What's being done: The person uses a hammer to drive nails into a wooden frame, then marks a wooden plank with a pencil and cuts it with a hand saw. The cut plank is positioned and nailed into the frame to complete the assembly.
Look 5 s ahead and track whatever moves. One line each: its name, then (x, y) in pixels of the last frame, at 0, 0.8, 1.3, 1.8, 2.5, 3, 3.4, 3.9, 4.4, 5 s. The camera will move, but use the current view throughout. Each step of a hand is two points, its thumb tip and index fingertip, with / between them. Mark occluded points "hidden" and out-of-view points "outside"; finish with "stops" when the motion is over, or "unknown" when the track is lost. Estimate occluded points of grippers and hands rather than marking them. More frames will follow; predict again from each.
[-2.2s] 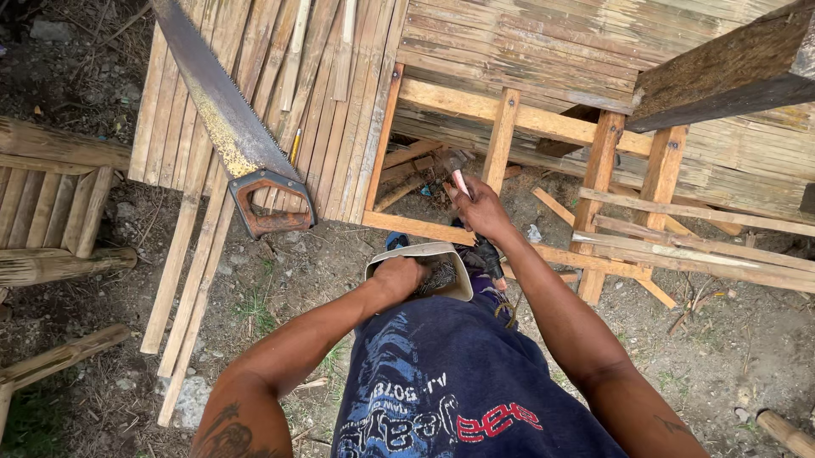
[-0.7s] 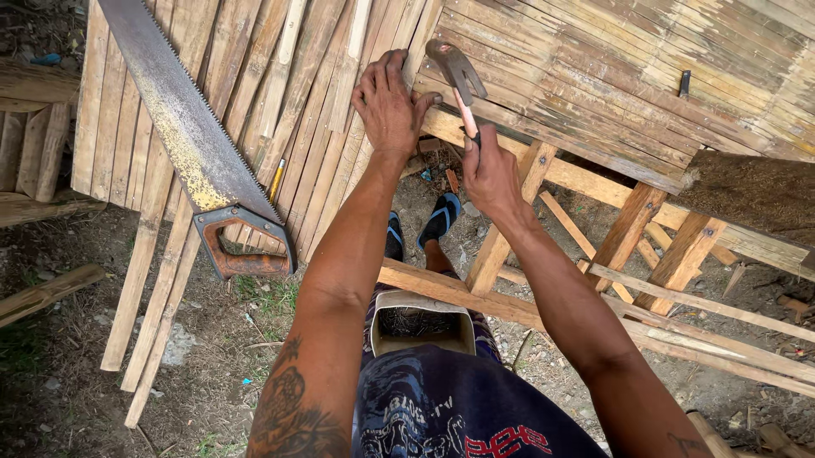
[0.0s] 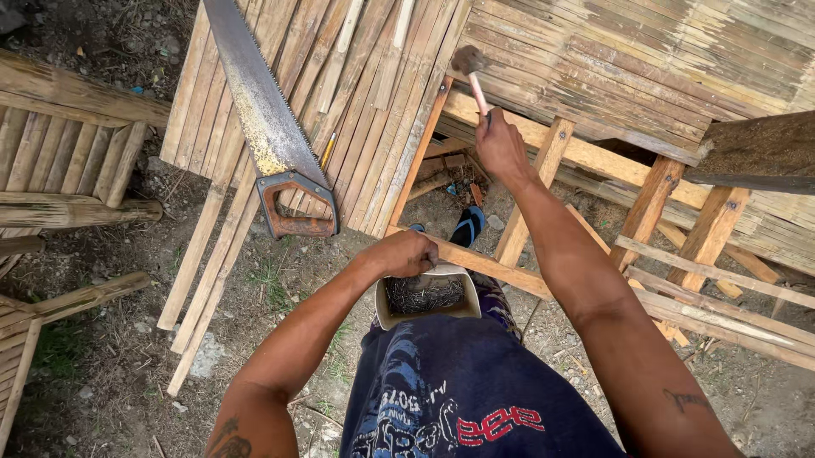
claw hammer: (484, 108) (539, 206) (569, 162) (581, 134) (579, 149) (565, 190) (690, 161) (668, 172) (659, 188) (655, 187)
left hand: (424, 266)/(428, 264) (448, 301)/(448, 297) (513, 115)/(514, 109) (500, 118)/(511, 104) (461, 218)/(466, 217) (420, 300)/(417, 300) (452, 323)/(454, 325) (613, 148)/(617, 142) (603, 159)/(604, 153) (582, 153)/(610, 139)
right hand: (483, 118)/(486, 126) (522, 211)/(518, 216) (545, 199)/(545, 201) (550, 175)/(549, 173) (549, 174)/(546, 179) (545, 189)/(542, 190) (645, 190)/(683, 159) (627, 218)/(640, 191) (607, 223)/(607, 227) (603, 222)/(603, 227)

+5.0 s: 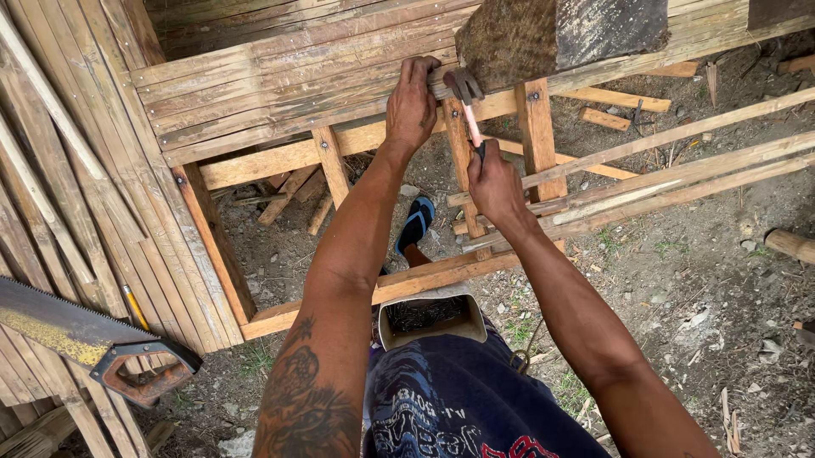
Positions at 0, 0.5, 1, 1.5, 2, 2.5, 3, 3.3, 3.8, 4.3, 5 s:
claw hammer: (475, 136) (503, 149) (471, 136) (203, 225) (277, 267) stops
yellow pencil: (136, 308) (136, 308) (136, 308) (136, 308) (183, 340) (279, 262) (571, 260) (593, 258) (599, 248) (617, 242) (643, 240)
long bamboo slat: (643, 193) (643, 193) (643, 193) (643, 193) (643, 193) (643, 193) (643, 193) (643, 193) (643, 162) (656, 162) (639, 201)
left hand: (423, 96)/(436, 65) (413, 96)/(421, 48) (397, 100)/(394, 53) (276, 245)/(268, 234) (254, 316)/(248, 311) (330, 299)/(333, 292) (512, 258)/(520, 253) (522, 248)/(531, 225) (504, 213)/(507, 196) (531, 205)/(524, 190) (512, 226)/(517, 204)
right hand: (479, 163)/(486, 164) (484, 155)/(489, 136) (474, 152)/(480, 148) (287, 176)/(264, 155) (240, 286)/(213, 295) (335, 236)/(301, 219) (527, 238)/(536, 227) (545, 249)/(552, 243) (549, 243)/(551, 233) (562, 231)/(564, 227) (591, 199)/(593, 204)

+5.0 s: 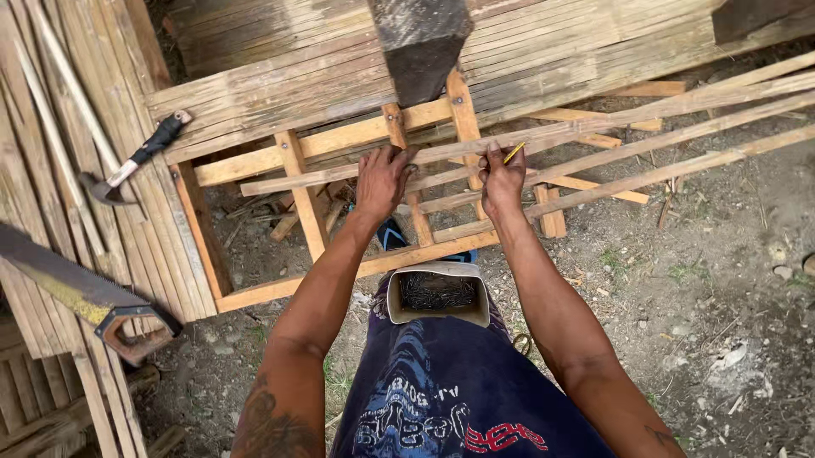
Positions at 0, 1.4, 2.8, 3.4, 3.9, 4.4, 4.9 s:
yellow pencil: (512, 154) (442, 127) (472, 169) (468, 144) (461, 140) (477, 146) (530, 116)
long bamboo slat: (535, 135) (461, 118) (458, 128) (462, 129) (461, 125) (461, 127) (502, 114)
left hand: (413, 170)/(413, 149) (363, 159)/(363, 141) (419, 149)/(425, 127) (407, 155)/(409, 138) stops
right hand: (493, 142)/(498, 147) (428, 130)/(433, 138) (453, 155)/(449, 151) (461, 144)/(453, 135) (453, 140)/(447, 136) (470, 144)/(468, 141) (512, 114)/(521, 108)

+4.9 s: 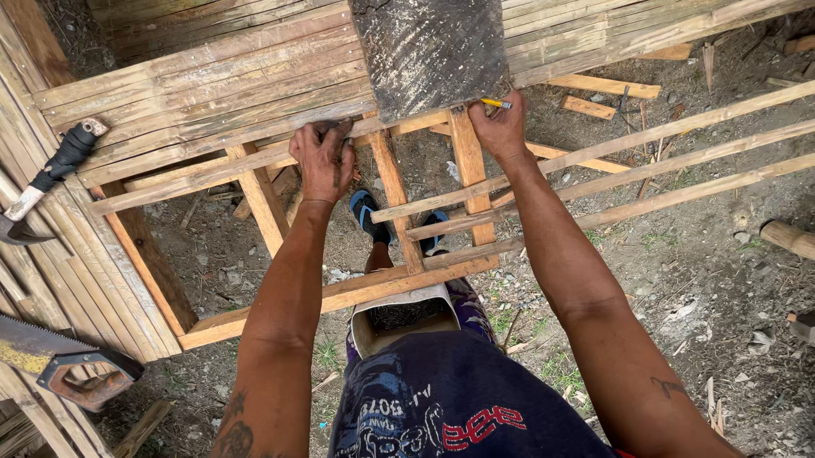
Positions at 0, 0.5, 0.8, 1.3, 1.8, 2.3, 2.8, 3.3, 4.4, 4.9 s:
hand saw: (41, 354) (41, 354) (41, 354) (41, 354) (41, 354) (41, 354) (41, 354) outside (175, 338) (162, 341)
yellow pencil: (493, 103) (491, 95) (488, 103) (479, 120) (178, 254) (125, 230) (112, 208) (112, 208) hidden hidden
long bamboo slat: (458, 108) (466, 103) (460, 100) (435, 108) (313, 232) (250, 299) (241, 301) (239, 281) (220, 244) (210, 253)
left hand: (350, 142)/(349, 122) (361, 142)/(354, 125) (363, 139)/(353, 125) (362, 140)/(353, 130) (257, 295)/(248, 284) (238, 331)/(238, 318) (237, 335)/(230, 319) (231, 358)/(217, 340) (221, 266)/(257, 265) (213, 272)/(244, 270)
right hand: (473, 100)/(483, 94) (468, 100)/(467, 92) (473, 96)/(475, 94) (462, 128)/(461, 120) (134, 335)/(132, 311) (103, 277)/(96, 260) (152, 336)/(114, 328) outside (262, 330)/(261, 321) (226, 335)/(221, 324)

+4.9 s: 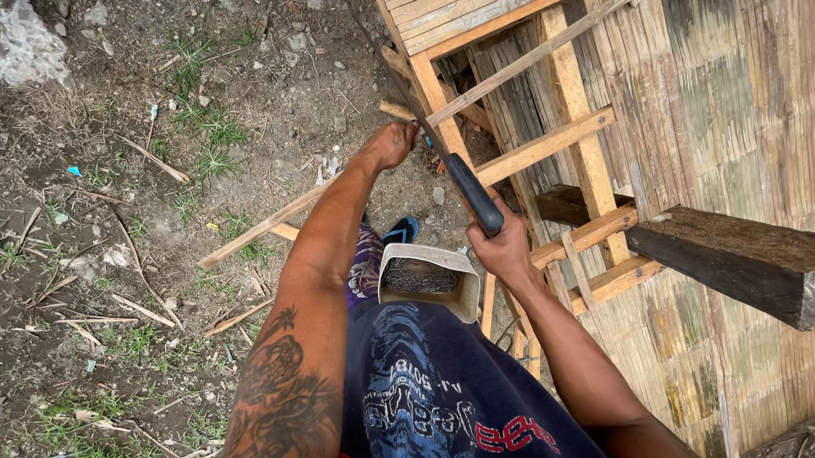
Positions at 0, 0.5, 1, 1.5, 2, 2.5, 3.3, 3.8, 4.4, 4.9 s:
hand saw: (436, 137) (413, 92) (434, 141) (463, 108) (442, 131) (448, 141) (429, 106) (445, 121) (449, 152) (449, 136)
long bamboo slat: (436, 117) (453, 108) (444, 118) (434, 119) (445, 110) (443, 106) (482, 125) (460, 113) (452, 126) (457, 121)
left hand: (416, 121)/(409, 145) (420, 123)/(411, 142) (417, 118)/(411, 139) (390, 136)/(391, 153) (417, 123)/(417, 140) (419, 114)/(417, 134) (436, 132)/(429, 148) (432, 122)/(427, 135) (425, 122)/(417, 145) (422, 131)/(417, 139)
right hand: (467, 213)/(467, 200) (464, 191)/(467, 186) (477, 203)/(478, 198) (512, 196)/(515, 197) (488, 214)/(490, 208) (492, 229)/(497, 226) (466, 181)/(472, 184) (482, 197)/(484, 189) (487, 215)/(484, 206) (484, 207)/(486, 198)

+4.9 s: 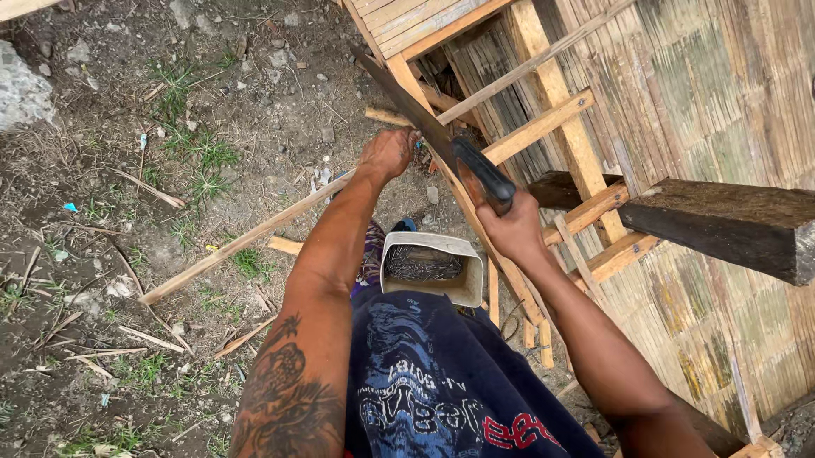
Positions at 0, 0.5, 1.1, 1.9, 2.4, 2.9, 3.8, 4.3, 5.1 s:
hand saw: (436, 134) (480, 73) outside stops
long bamboo slat: (446, 117) (459, 133) (459, 168) hidden hidden hidden (700, 423) stops
machete with blue handle: hidden hidden hidden hidden outside outside outside outside (393, 446)
left hand: (411, 132)/(408, 141) (419, 169)/(409, 148) (429, 182)/(436, 158) (493, 439)/(495, 440) outside/(489, 457) (527, 457)/(529, 454) outside outside (388, 407)/(385, 398)
right hand: (481, 201)/(481, 191) (522, 189)/(528, 173) (466, 158)/(481, 141) (499, 452)/(499, 448) outside (534, 454)/(531, 449) outside outside (398, 380)/(395, 374)

